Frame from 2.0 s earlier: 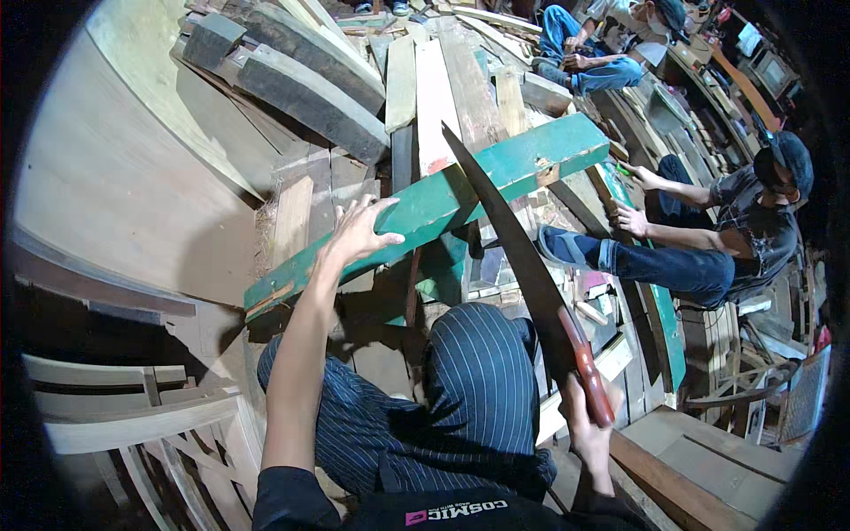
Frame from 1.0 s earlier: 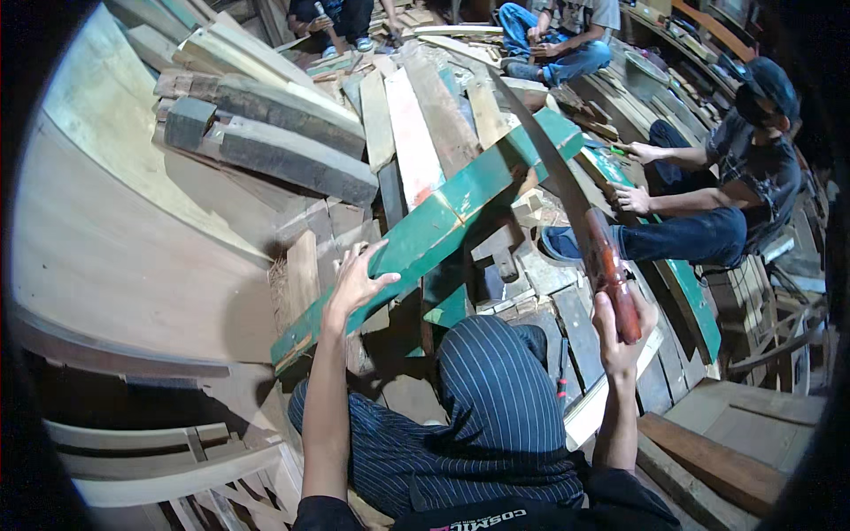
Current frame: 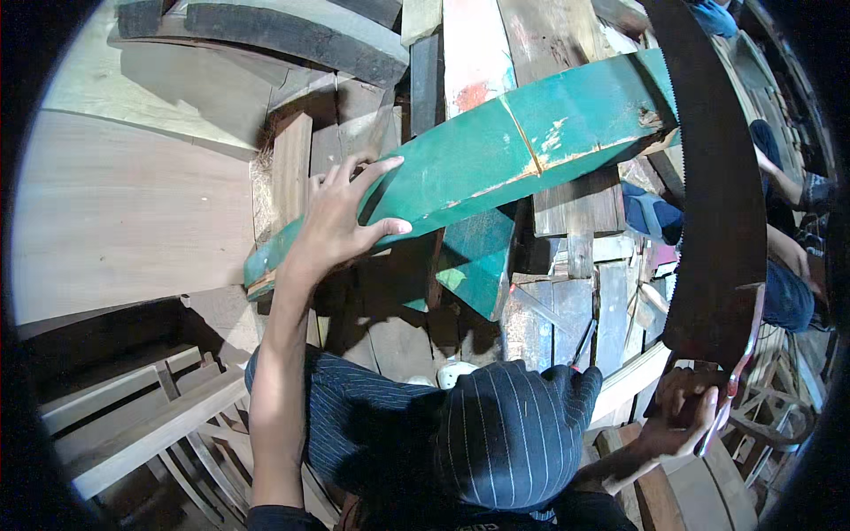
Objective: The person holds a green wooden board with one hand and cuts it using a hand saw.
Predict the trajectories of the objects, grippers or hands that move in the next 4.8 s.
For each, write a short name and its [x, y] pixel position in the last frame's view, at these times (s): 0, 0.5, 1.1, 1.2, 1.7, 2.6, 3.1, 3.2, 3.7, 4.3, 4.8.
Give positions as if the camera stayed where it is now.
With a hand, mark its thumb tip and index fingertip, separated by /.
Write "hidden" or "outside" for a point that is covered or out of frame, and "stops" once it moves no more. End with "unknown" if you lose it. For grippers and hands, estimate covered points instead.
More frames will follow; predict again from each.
hand saw with reddish wooden handle: [721, 212] [705, 220] [654, 265] [655, 252] [594, 247] [565, 215] [573, 192] [570, 162] [586, 256] [593, 281] [614, 341]
left hand: [404, 230]/[393, 159] [412, 222]/[396, 145] [419, 213]/[409, 138] [418, 212]/[405, 138] [423, 218]/[411, 143] [423, 220]/[409, 147] [413, 216]/[405, 147] [418, 216]/[410, 145] [414, 210]/[404, 139] [415, 214]/[399, 140] [422, 212]/[404, 140]
right hand: [725, 399]/[720, 374] [682, 394]/[696, 356] [647, 431]/[654, 425] [647, 426]/[657, 423] [611, 385]/[627, 383] [595, 351]/[609, 351] [605, 310]/[610, 286] [610, 264]/[606, 255] [613, 375]/[620, 359] [621, 411]/[633, 378] [610, 484]/[612, 472]

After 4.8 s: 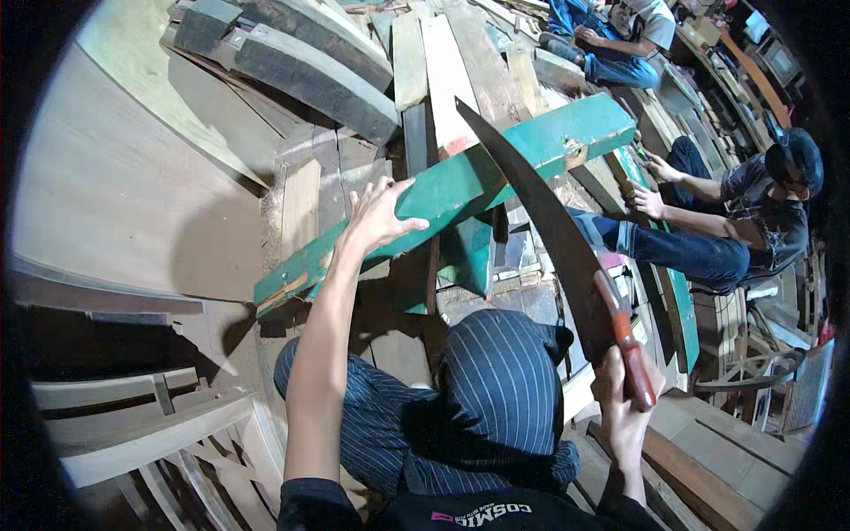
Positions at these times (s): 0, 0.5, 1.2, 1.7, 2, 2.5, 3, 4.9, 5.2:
hand saw with reddish wooden handle: [568, 252] [527, 215] [535, 229] [507, 146] [569, 297] [592, 235] [545, 250] [519, 156] [510, 146]
left hand: [425, 229]/[408, 180] [420, 227]/[404, 180] [419, 233]/[405, 183] [431, 228]/[417, 179] [427, 228]/[412, 175] [426, 231]/[407, 181] [419, 233]/[406, 183] [412, 227]/[400, 175] [406, 228]/[393, 175]
right hand: [609, 352]/[607, 352] [555, 289]/[561, 286] [565, 308]/[568, 299] [523, 186]/[531, 195] [600, 422]/[604, 421] [610, 358]/[613, 361] [573, 354]/[585, 360] [571, 194]/[560, 212] [569, 200]/[559, 220]

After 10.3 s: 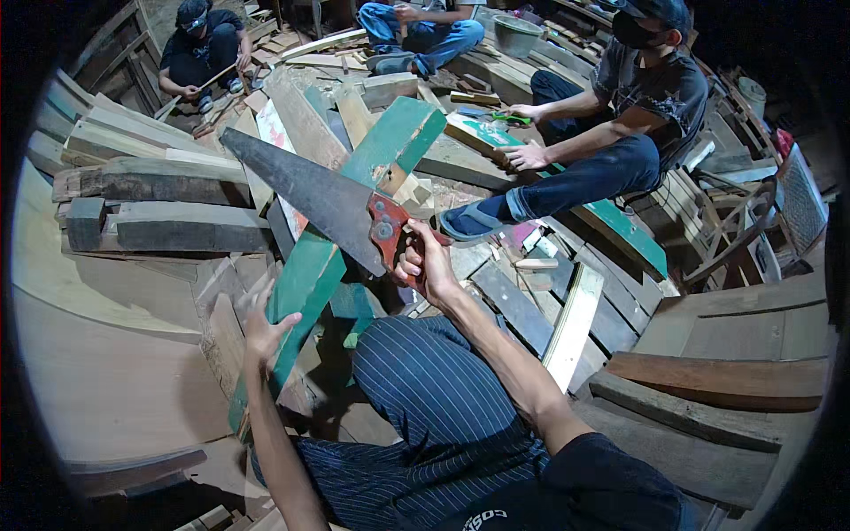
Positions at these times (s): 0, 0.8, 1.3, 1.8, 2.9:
right hand: [414, 219]/[413, 243] [431, 217]/[432, 241] [420, 218]/[421, 242] stops

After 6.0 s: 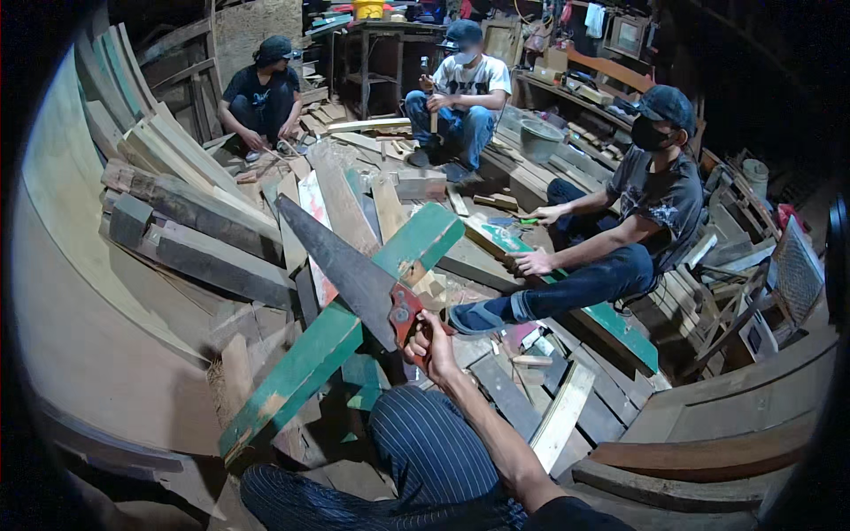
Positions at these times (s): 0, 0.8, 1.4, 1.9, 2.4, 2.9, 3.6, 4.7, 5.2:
hand saw with reddish wooden handle: [359, 281] [367, 280] [364, 283] [375, 287] [399, 346] [391, 322] stops
right hand: [429, 306]/[422, 322] [428, 305]/[422, 322] [430, 305]/[424, 321] [418, 342]/[427, 331] [415, 386]/[426, 375] [427, 374]/[435, 371] [448, 369]/[454, 376] [441, 371]/[447, 378] [440, 372]/[447, 376]

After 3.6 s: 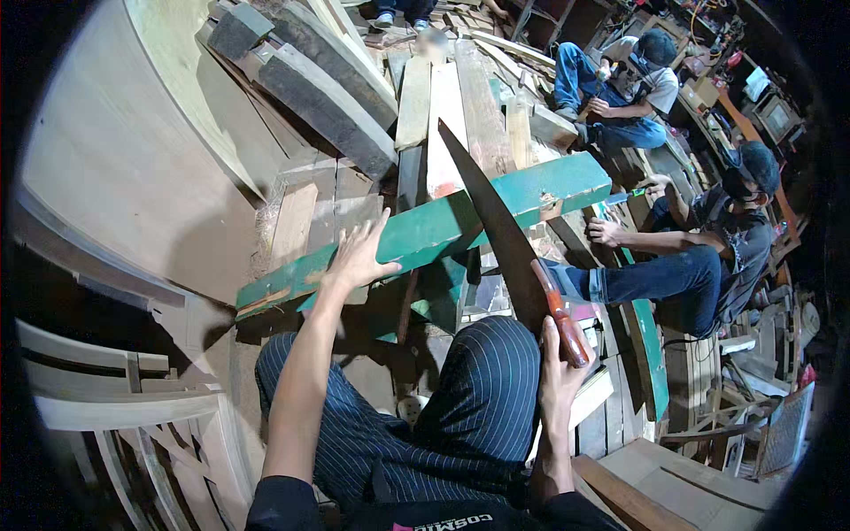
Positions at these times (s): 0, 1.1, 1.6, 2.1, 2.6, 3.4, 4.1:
hand saw with reddish wooden handle: [511, 250] [517, 250] [515, 251] [520, 247] [508, 249] [509, 228] [493, 207]
right hand: [549, 322]/[547, 331] [542, 321]/[540, 329] [541, 321]/[540, 328] [544, 318]/[543, 326] [547, 327]/[545, 331] [529, 279]/[532, 290] [505, 257]/[512, 265]

